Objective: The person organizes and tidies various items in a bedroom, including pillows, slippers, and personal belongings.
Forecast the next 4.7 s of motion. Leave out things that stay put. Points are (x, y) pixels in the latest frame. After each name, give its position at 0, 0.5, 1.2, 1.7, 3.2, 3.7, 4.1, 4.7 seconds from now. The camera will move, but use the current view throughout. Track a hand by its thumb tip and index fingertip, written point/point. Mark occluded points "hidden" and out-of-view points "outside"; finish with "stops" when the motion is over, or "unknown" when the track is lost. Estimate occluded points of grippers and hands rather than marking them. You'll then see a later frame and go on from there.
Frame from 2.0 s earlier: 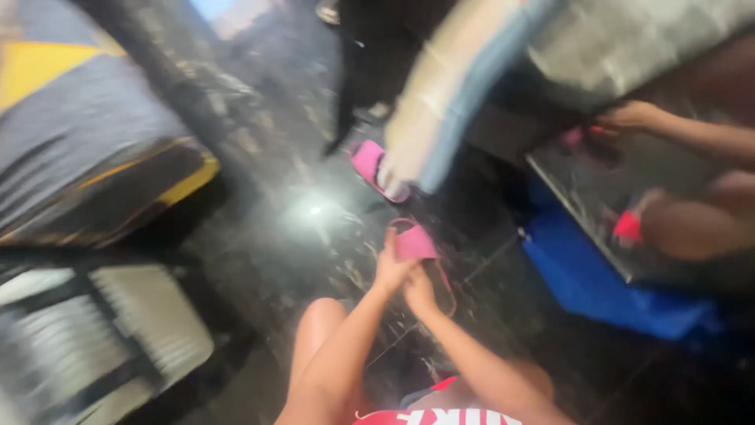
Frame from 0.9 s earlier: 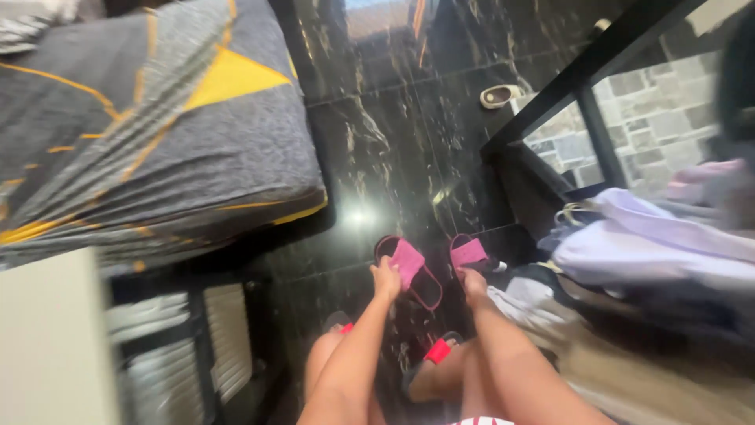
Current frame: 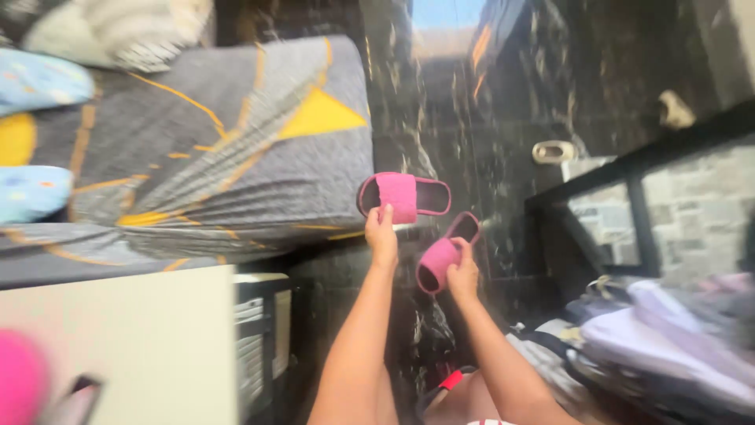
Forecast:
pink slide slipper: (403, 197) (438, 198) (481, 26) outside (743, 112) (727, 196) outside outside
pink slide slipper: (447, 254) (560, 135) outside outside outside (733, 162) outside outside
left hand: (387, 205)/(390, 208) (409, 135)/(406, 143) outside outside outside outside outside (705, 83)/(705, 106)
right hand: (457, 267)/(455, 240) (563, 163)/(549, 134) outside outside outside outside (752, 158)/(741, 175) (651, 108)/(646, 121)

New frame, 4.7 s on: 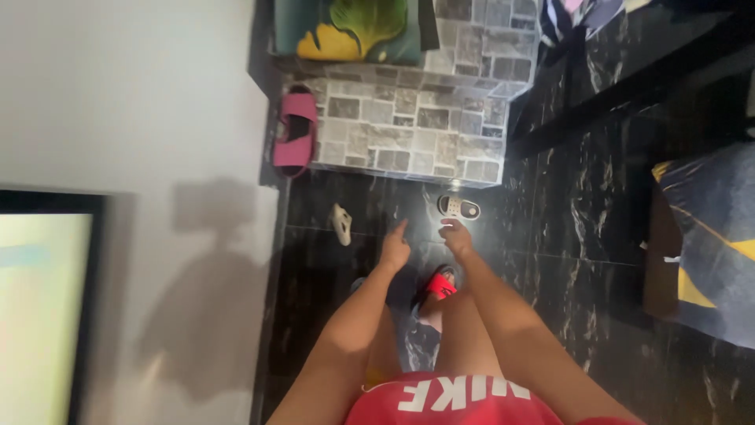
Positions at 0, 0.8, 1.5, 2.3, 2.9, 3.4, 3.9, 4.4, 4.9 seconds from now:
small beige sandal: (458, 208) (469, 210) (347, 200) (365, 137) (376, 149) (376, 149) (376, 149) hidden hidden
small beige sandal: (342, 223) (342, 230) (330, 247) (339, 133) (352, 143) (352, 143) (352, 143) hidden hidden
left hand: (402, 243)/(405, 220) (357, 247)/(347, 228) (352, 252)/(338, 239) (346, 160)/(327, 142) (473, 219)/(467, 176) outside outside outside outside
right hand: (441, 233)/(440, 223) (448, 207)/(447, 208) (341, 212)/(337, 201) (362, 152)/(353, 134) (471, 220)/(474, 187) outside outside outside outside

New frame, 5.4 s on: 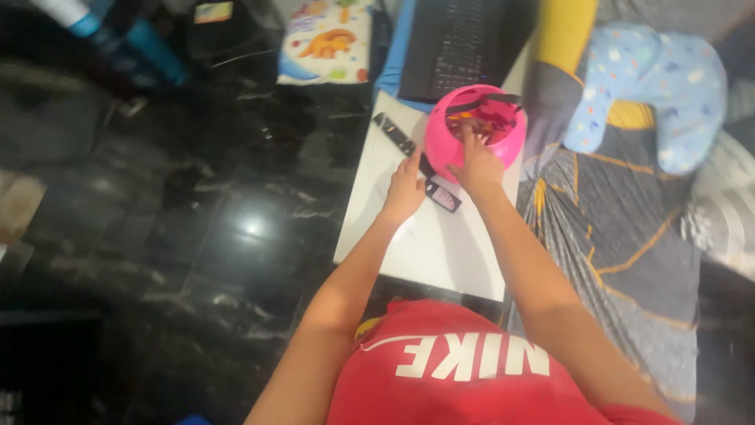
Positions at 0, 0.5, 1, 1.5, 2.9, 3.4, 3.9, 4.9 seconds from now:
pink pumpkin bucket: (475, 133) (468, 140) (449, 116) (449, 116) (449, 116) (449, 116) (459, 114) (450, 116)
long black remote control: (401, 142) (401, 142) (401, 142) (401, 142) (532, 186) (523, 84) (513, 104) (513, 104)
small black device with label: (442, 196) (442, 196) (433, 194) (408, 189) hidden hidden hidden hidden
white card: (407, 228) (407, 228) (407, 228) (403, 220) (416, 204) (416, 204) (416, 204) (399, 230)
left hand: (422, 183)/(417, 151) (449, 165)/(463, 121) (406, 218)/(409, 203) (400, 228)/(404, 215) (532, 194)/(535, 171) (528, 62)/(536, 30) (422, 110)/(417, 83) (392, 238)/(397, 219)
right hand: (448, 171)/(464, 131) (462, 178)/(471, 162) (437, 208)/(436, 186) (409, 203)/(412, 177) (518, 225)/(536, 212) (506, 106)/(533, 99) (517, 120)/(526, 108) (406, 238)/(413, 221)

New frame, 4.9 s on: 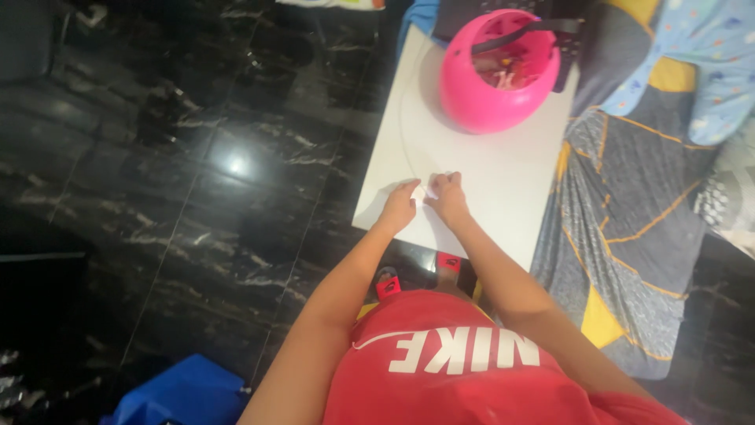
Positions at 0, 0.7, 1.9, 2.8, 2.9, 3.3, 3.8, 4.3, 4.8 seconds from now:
white card: (421, 192) (420, 182) (439, 180) outside outside outside outside outside outside
white charging cable: (403, 142) (403, 142) (403, 142) outside outside outside outside outside outside
left hand: (411, 199)/(418, 179) (416, 197)/(416, 176) (430, 182)/(437, 170) outside outside outside outside outside outside
right hand: (426, 200)/(435, 182) (429, 182)/(436, 177) (433, 183)/(457, 179) (331, 25)/(335, 27) (332, 1)/(333, 3) outside outside outside outside

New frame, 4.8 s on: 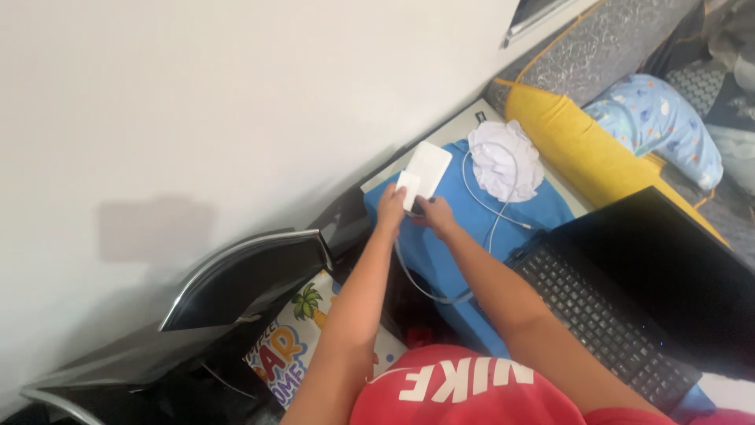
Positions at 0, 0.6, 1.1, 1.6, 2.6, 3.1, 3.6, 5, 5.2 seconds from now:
pink pumpkin bucket: (725, 418) (725, 418) (725, 418) outside outside outside outside hidden hidden
white card: (407, 190) (506, 257) (569, 310) (559, 309) (559, 309) (559, 309) (559, 309) hidden hidden
left hand: (404, 188)/(406, 188) (502, 253)/(503, 246) (556, 315)/(570, 292) (686, 420)/(714, 411) outside outside outside outside outside
right hand: (417, 196)/(419, 202) (553, 248)/(556, 240) (649, 379)/(654, 372) outside outside outside outside outside outside

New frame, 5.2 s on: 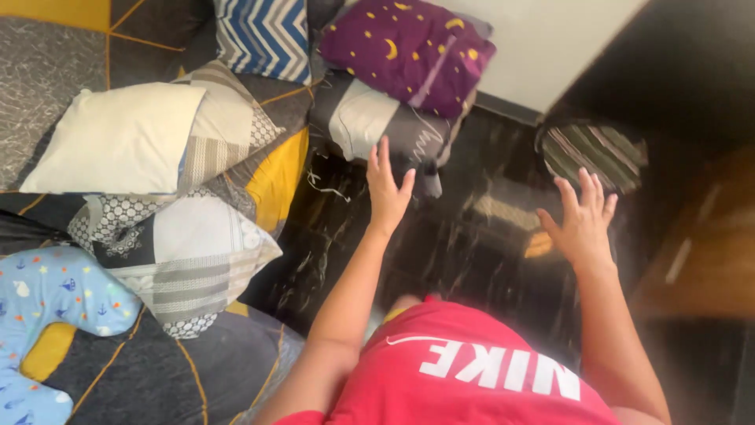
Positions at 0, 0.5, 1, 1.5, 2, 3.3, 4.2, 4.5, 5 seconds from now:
purple moon-and-stars pillow: (407, 53) (407, 53) (403, 62) (399, 62) (394, 185) outside outside outside outside
left hand: (412, 175)/(385, 142) (391, 107)/(370, 114) (386, 80)/(362, 105) (389, 103)/(388, 105) (408, 214)/(398, 197) outside outside outside outside
right hand: (539, 218)/(558, 182) (452, 54)/(466, 18) (432, 32)/(452, 9) (413, 37)/(406, 47) (455, 120)/(430, 147) outside outside outside outside

